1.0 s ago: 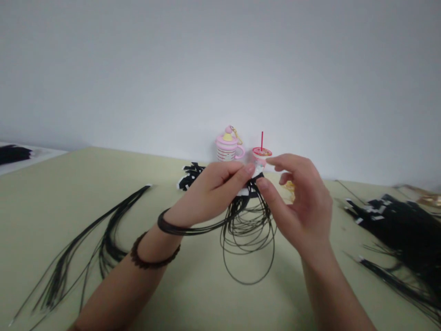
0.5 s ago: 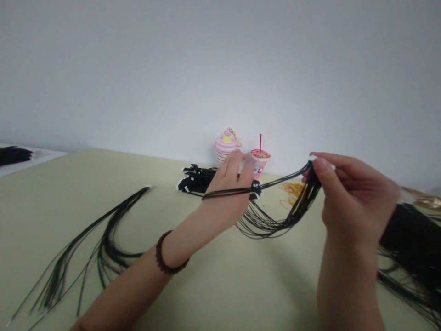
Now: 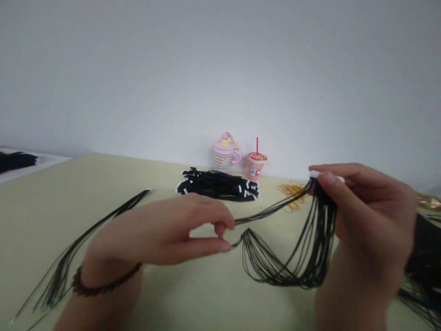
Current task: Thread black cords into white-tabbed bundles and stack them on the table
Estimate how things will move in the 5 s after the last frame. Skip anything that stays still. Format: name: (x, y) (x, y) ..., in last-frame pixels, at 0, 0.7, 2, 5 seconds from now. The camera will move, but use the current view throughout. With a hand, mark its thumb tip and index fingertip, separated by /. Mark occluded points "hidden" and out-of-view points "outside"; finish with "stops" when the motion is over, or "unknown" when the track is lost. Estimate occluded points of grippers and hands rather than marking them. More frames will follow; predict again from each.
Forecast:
black cord bundle with white tabs: (307, 257) (316, 198) (229, 259) hidden
left hand: (226, 244)/(230, 236) (257, 296)/(266, 247) (256, 194)/(247, 199) unknown
right hand: (320, 177)/(321, 169) (396, 153)/(377, 159) (254, 175)/(253, 173) unknown

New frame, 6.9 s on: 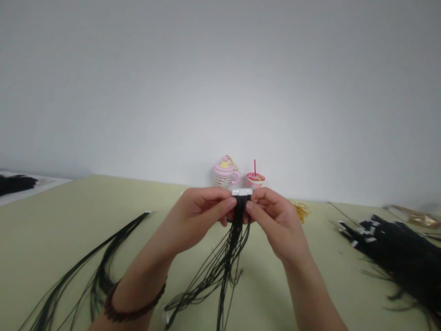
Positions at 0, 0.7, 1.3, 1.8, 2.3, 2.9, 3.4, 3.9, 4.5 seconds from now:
white-tabbed black cord bundle with loose strands: (229, 253) (227, 236) (210, 221) (228, 240) (238, 233) (222, 241) (225, 242) (227, 248) (226, 244)
left hand: (237, 204)/(239, 216) (228, 195)/(228, 199) (199, 175)/(199, 183) (233, 204)/(232, 210) (236, 206)/(232, 215) (232, 205)/(230, 198) (236, 208)/(228, 217) (237, 223)/(230, 217) (245, 215)/(241, 207)
right hand: (244, 204)/(247, 206) (242, 207)/(241, 208) (247, 212)/(249, 216) (243, 204)/(244, 211) (262, 194)/(260, 200) (241, 216)/(245, 211) (243, 210)/(245, 209) (237, 230)/(244, 216) (231, 230)/(237, 200)

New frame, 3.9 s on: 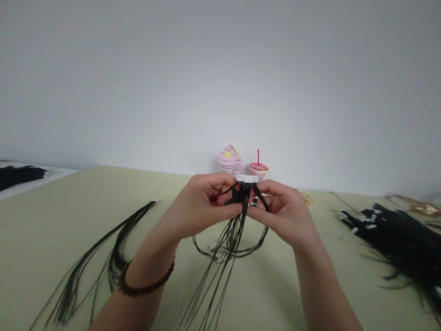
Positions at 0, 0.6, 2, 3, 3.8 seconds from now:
white-tabbed black cord bundle with loose strands: (234, 230) (233, 227) (333, 198) (248, 220) (226, 224)
left hand: (244, 207)/(237, 202) (252, 200)/(247, 193) (235, 183)/(232, 196) (257, 196)/(253, 198) (243, 192)/(236, 193)
right hand: (243, 214)/(250, 201) (237, 216)/(242, 187) (350, 168)/(354, 173) (261, 189)/(259, 177) (243, 212)/(246, 208)

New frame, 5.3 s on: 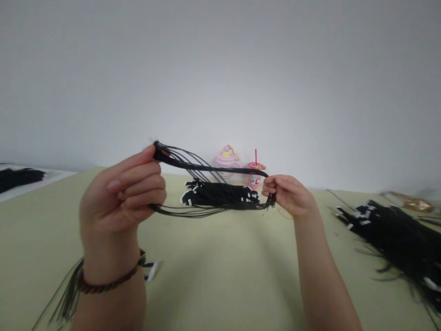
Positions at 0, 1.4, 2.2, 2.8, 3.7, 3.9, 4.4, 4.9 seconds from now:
white-tabbed black cord bundle with loose strands: (207, 175) (218, 245) outside (229, 299) outside (238, 320) outside outside
left hand: (154, 156)/(114, 173) (205, 167)/(200, 173) (131, 329)/outside (232, 263)/(224, 269) (237, 310)/(228, 298) (245, 286)/(239, 283) (241, 282)/(236, 286) (238, 276)/(227, 279)
right hand: (275, 181)/(267, 184) (207, 314)/(246, 232) (308, 255)/(285, 267) (264, 234)/(261, 230) (267, 239)/(262, 235) (266, 242)/(262, 238) (242, 259)/(241, 256) (242, 261)/(240, 264)

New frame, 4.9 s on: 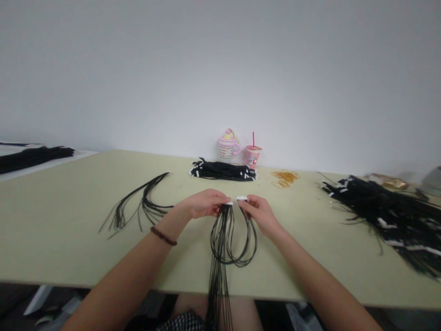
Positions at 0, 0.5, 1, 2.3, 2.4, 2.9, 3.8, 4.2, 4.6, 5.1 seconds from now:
white-tabbed black cord bundle with loose strands: (224, 244) (225, 236) (225, 236) (220, 222) (219, 220) (212, 213) (219, 226) (235, 238) stops
left hand: (235, 200)/(227, 206) (236, 197)/(232, 203) (254, 230)/(249, 219) (224, 187)/(218, 190) (217, 183)/(212, 185) (209, 170)/(214, 180) (218, 214)/(229, 207) (242, 216)/(236, 222) (242, 205)/(235, 213) (235, 204)/(237, 204)
right hand: (238, 200)/(237, 204) (261, 184)/(257, 184) (264, 181)/(258, 181) (273, 179)/(265, 180) (272, 181)/(265, 181) (257, 188)/(255, 198) (272, 179)/(266, 180) (259, 184)/(252, 186) (242, 196)/(237, 202) (243, 195)/(239, 197)

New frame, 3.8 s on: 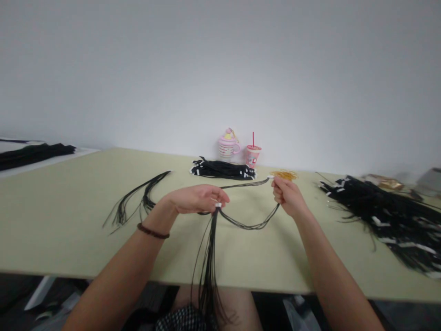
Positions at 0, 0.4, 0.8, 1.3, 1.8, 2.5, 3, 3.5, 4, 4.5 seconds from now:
white-tabbed black cord bundle with loose strands: (219, 222) (235, 234) (236, 234) (235, 234) (239, 235) (237, 235) (236, 235) (234, 233) (238, 231) (233, 239)
left hand: (220, 211)/(230, 204) (242, 213)/(236, 219) (242, 202)/(235, 210) (236, 201)/(237, 202) (240, 207)/(237, 212) (240, 196)/(236, 202) (241, 200)/(237, 206) (240, 199)/(243, 203) (239, 194)/(238, 200) (239, 201)/(238, 206)
right hand: (271, 178)/(266, 178) (259, 182)/(252, 185) (242, 194)/(237, 200) (243, 193)/(238, 195) (244, 194)/(242, 194) (243, 193)/(240, 195) (244, 194)/(242, 198) (244, 194)/(243, 201) (246, 190)/(245, 197) (242, 195)/(240, 204)

